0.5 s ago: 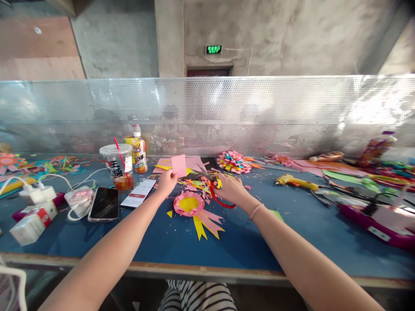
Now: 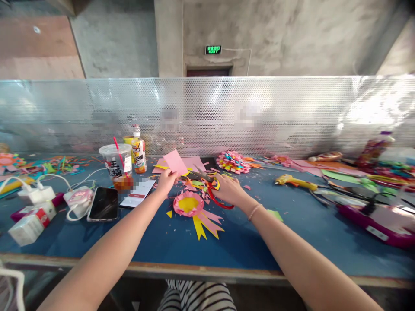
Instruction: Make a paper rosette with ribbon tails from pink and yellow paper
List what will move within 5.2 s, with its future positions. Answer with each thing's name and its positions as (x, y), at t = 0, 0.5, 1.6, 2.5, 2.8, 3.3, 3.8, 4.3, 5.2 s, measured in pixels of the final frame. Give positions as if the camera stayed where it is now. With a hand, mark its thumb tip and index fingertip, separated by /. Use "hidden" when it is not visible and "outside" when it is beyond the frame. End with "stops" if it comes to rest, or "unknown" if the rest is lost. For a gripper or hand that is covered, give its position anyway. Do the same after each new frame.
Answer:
small pink paper sheet: (175, 162) (176, 163) (182, 166) (182, 165) (183, 164) (183, 163) (183, 164) stops
left hand: (179, 173)/(178, 174) (183, 172)/(181, 172) (192, 176)/(187, 177) (190, 176)/(187, 176) (190, 176)/(187, 176) (189, 175)/(187, 175) (189, 175)/(186, 175) (190, 176)/(186, 179) (192, 177)/(189, 180)
right hand: (212, 188)/(212, 177) (208, 189)/(206, 178) (205, 189)/(203, 183) (205, 189)/(204, 180) (205, 189)/(205, 182) (204, 189)/(205, 184) (203, 190)/(203, 185) stops

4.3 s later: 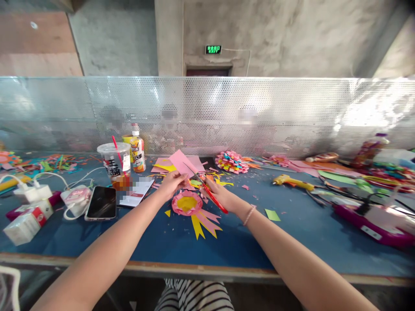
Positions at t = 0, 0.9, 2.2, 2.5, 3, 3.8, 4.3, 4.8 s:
small pink paper sheet: (183, 163) (184, 165) (188, 170) (188, 170) (188, 169) (190, 175) stops
left hand: (189, 175)/(185, 178) (191, 176)/(188, 179) (192, 177)/(189, 177) (188, 172)/(183, 177) (189, 173)/(183, 178) (192, 179)/(188, 182) (195, 181)/(188, 184) (194, 182)/(189, 183)

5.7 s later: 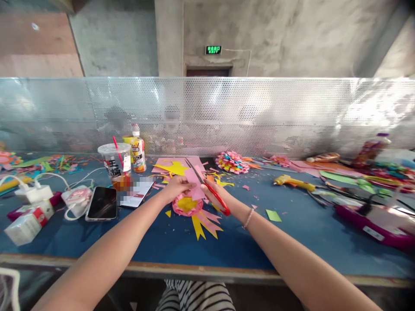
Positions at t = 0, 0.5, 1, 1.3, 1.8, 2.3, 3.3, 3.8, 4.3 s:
small pink paper sheet: (194, 181) (191, 179) (173, 184) (166, 184) stops
red-handled scissors: (207, 186) (211, 183) (220, 199) hidden hidden hidden hidden hidden hidden
narrow pink paper strip: hidden (204, 197) (204, 197) (201, 196) (196, 192) (195, 187) (198, 183) stops
left hand: (196, 186)/(190, 188) (192, 179)/(190, 182) (174, 177)/(172, 172) (189, 187)/(188, 184) (189, 192)/(192, 188) (197, 194)/(199, 184) (197, 187)/(199, 177) (202, 185)/(200, 180) (203, 185)/(200, 185)
right hand: (200, 186)/(198, 185) (203, 181)/(205, 183) (220, 192)/(220, 186) (203, 198)/(202, 196) (207, 192)/(199, 192) (204, 192)/(196, 188) (201, 185)/(200, 183) (202, 183)/(204, 185) (202, 183)/(204, 187)

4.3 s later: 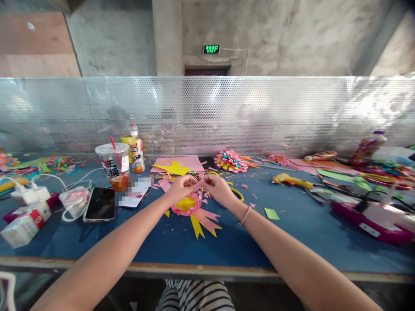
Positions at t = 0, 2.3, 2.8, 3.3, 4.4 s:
yellow hot glue gun: (291, 180) (291, 180) (284, 180) (282, 180) (239, 162)
right hand: (200, 182)/(203, 186) (301, 186)/(301, 182) (299, 187)/(304, 184) (296, 187)/(295, 185) (248, 169)/(248, 164)

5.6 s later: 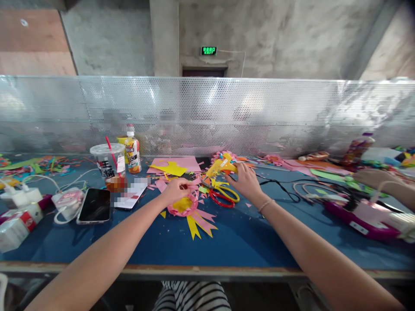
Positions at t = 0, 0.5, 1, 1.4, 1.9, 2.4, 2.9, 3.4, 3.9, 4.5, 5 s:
left hand: (193, 190)/(194, 186) (193, 190)/(193, 186) (193, 189)/(193, 186) (193, 189)/(193, 186) (193, 189)/(193, 186) (194, 189)/(193, 187) (194, 190)/(193, 190) (193, 188)/(190, 190) (193, 188)/(193, 185) (193, 186)/(189, 177) (192, 184)/(190, 180)

